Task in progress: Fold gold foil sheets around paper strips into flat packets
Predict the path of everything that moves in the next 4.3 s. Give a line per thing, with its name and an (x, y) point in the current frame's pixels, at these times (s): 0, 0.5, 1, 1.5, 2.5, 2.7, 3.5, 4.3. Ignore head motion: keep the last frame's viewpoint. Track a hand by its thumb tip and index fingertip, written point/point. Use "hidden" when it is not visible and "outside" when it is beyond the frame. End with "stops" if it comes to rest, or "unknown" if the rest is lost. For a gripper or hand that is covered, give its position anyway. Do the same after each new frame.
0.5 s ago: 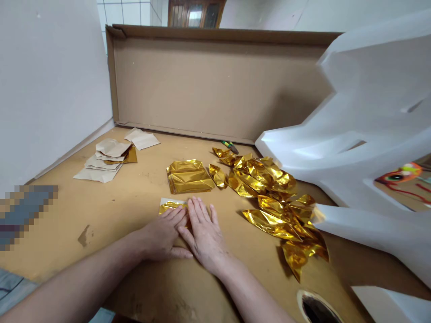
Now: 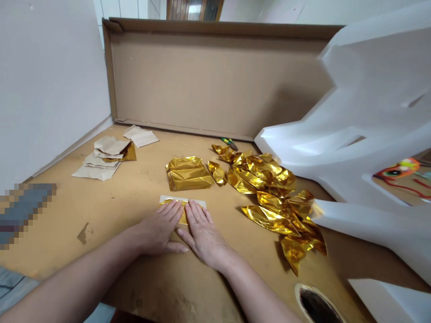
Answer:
left hand: (188, 251)/(185, 209) (186, 247)/(182, 209) (175, 216)/(182, 210) (171, 214)/(180, 208) (169, 212)/(175, 194) (167, 211)/(176, 193) (162, 209)/(169, 212) (173, 227)/(167, 219)
right hand: (176, 228)/(182, 204) (179, 228)/(186, 203) (187, 223)/(192, 203) (195, 212)/(193, 199) (201, 215)/(193, 197) (201, 215)/(193, 196) (204, 216)/(196, 217) (203, 234)/(194, 222)

